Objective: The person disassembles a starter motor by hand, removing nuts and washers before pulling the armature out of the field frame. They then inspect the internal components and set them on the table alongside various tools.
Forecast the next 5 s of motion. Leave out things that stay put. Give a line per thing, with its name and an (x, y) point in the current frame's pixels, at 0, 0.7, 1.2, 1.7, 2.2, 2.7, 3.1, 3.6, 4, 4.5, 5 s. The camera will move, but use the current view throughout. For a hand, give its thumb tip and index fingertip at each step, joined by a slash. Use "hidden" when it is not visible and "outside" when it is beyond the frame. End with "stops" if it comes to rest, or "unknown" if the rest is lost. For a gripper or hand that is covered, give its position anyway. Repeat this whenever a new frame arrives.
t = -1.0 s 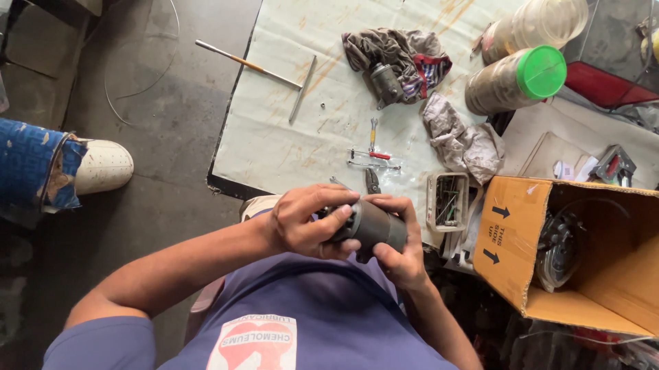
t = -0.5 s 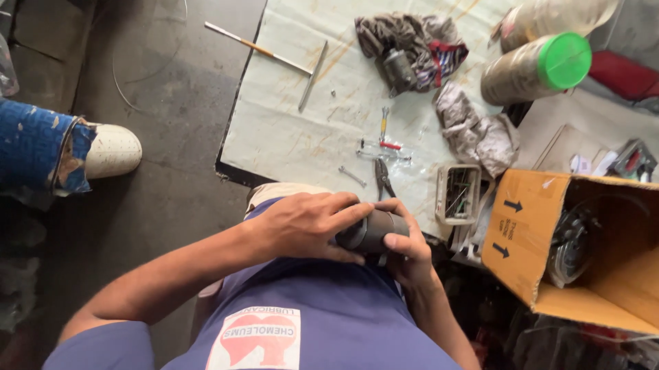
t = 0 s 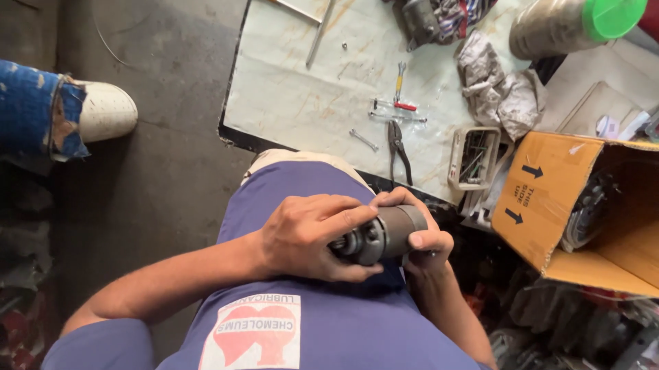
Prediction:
cylindrical metal starter motor: (385, 232) (353, 232) (336, 202) (337, 173) (346, 167) (339, 172) (357, 178) (360, 184) (367, 176) (357, 187) (358, 191)
left hand: (374, 267)/(371, 210) (337, 263)/(312, 217) (336, 237)/(301, 169) (342, 193)/(329, 138) (312, 193)/(333, 116) (301, 192)/(330, 132) (311, 191)/(339, 132) (330, 189)/(343, 144) (335, 202)/(356, 140) (327, 208)/(346, 155) (323, 220)/(359, 154)
right hand: (413, 238)/(383, 204) (391, 260)/(361, 206) (375, 222)/(345, 178) (383, 192)/(350, 159) (367, 186)/(362, 153) (349, 195)/(359, 156) (369, 202)/(380, 161) (345, 205)/(376, 164) (369, 198)/(387, 161) (375, 207)/(378, 169) (361, 211)/(375, 172)

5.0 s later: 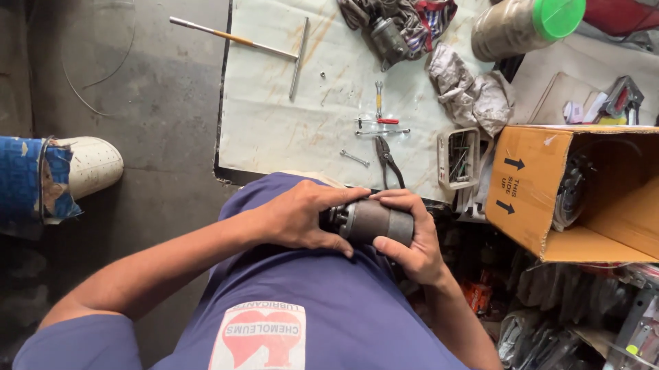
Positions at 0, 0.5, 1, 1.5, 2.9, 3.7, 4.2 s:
cylindrical metal starter motor: (373, 223) (374, 225) (385, 237) (411, 249) (426, 218) (448, 210) (450, 223)
left hand: (347, 255)/(368, 190) (343, 249)/(378, 191) (354, 262)/(389, 184) (379, 270)/(404, 213) (374, 185)/(375, 130) (338, 106)/(371, 80) (434, 218)/(455, 171)
right hand: (378, 241)/(384, 203) (377, 242)/(383, 205) (371, 256)/(399, 224) (392, 270)/(429, 248) (420, 239)/(440, 205) (469, 230)/(462, 188) (477, 235)/(464, 195)

